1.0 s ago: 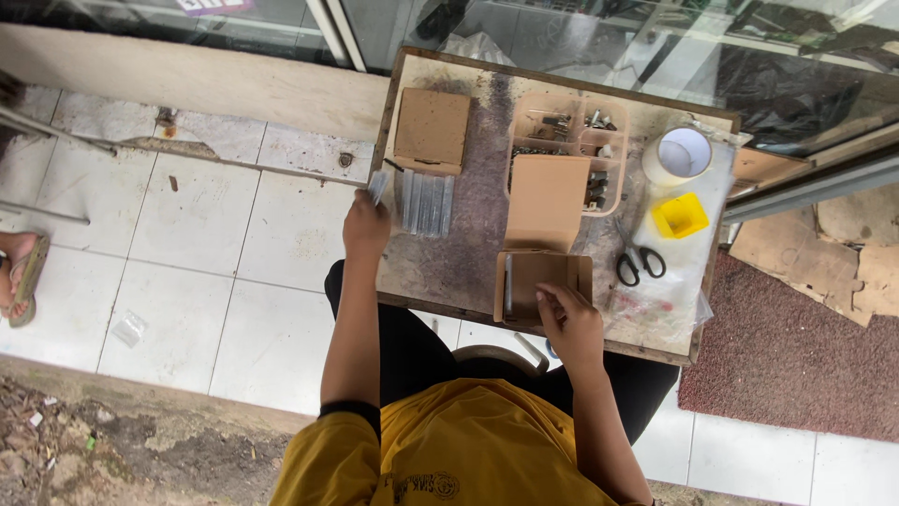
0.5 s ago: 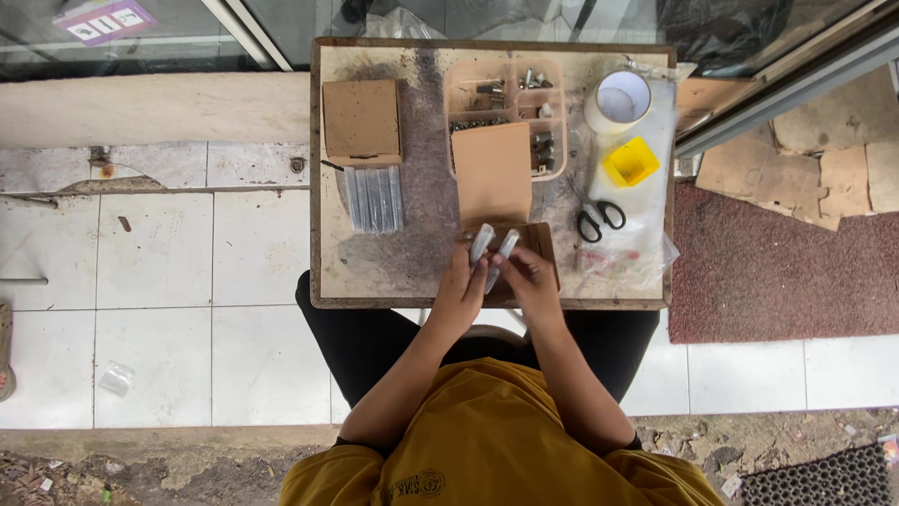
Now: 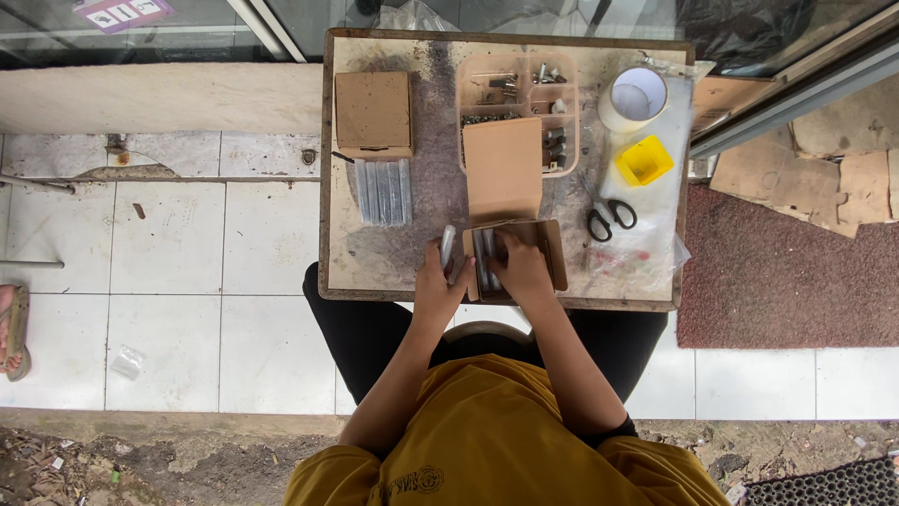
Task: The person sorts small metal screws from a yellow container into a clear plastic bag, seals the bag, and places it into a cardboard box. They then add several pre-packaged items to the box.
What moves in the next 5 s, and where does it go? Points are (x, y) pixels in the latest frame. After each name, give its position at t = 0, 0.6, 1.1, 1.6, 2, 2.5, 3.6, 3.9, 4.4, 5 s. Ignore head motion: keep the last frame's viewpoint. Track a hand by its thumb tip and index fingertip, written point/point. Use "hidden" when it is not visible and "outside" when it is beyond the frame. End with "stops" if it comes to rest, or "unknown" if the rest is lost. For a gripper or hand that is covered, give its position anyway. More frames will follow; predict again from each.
slim clear plastic packet: (447, 249) (456, 251) (444, 249) (496, 265) stops
left hand: (469, 260)/(453, 245) (463, 257)/(465, 252) (451, 256)/(452, 240) (498, 296)/(496, 251) (490, 291)/(478, 286) (486, 288)/(478, 285) (488, 289)/(472, 270) (484, 288)/(469, 269) (365, 211)/(359, 197) (363, 195)/(351, 193)
right hand: (488, 259)/(496, 233) (494, 258)/(491, 237) (491, 253)/(489, 246) (496, 261)/(501, 251) (507, 249)/(510, 245) (503, 262)/(507, 248) (492, 259)/(490, 254) (505, 267)/(505, 264) (512, 270)/(504, 255) (522, 271)/(511, 261)

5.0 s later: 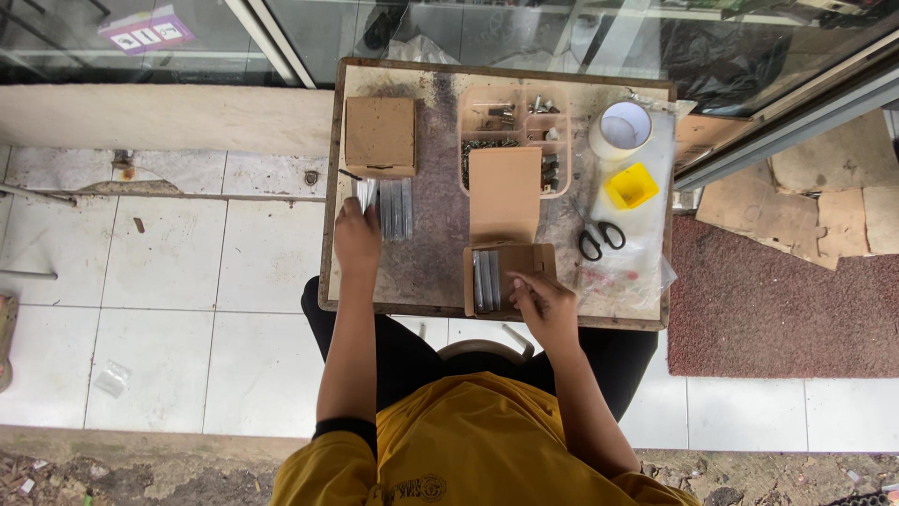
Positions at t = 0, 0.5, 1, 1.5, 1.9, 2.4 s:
slim clear plastic packet: (371, 195) (486, 273) (513, 272) (505, 276) stops
slim clear plastic packet: (362, 197) (473, 277) (462, 276) (459, 279) (460, 279) (483, 280)
left hand: (368, 209)/(357, 207) (483, 279)/(480, 268) (470, 275)/(470, 262) (468, 279)/(467, 267) (467, 279)/(466, 267) (487, 282)/(486, 263)
right hand: (520, 280)/(510, 271) (494, 278)/(494, 266) (515, 284)/(519, 270) (506, 282)/(514, 269) stops

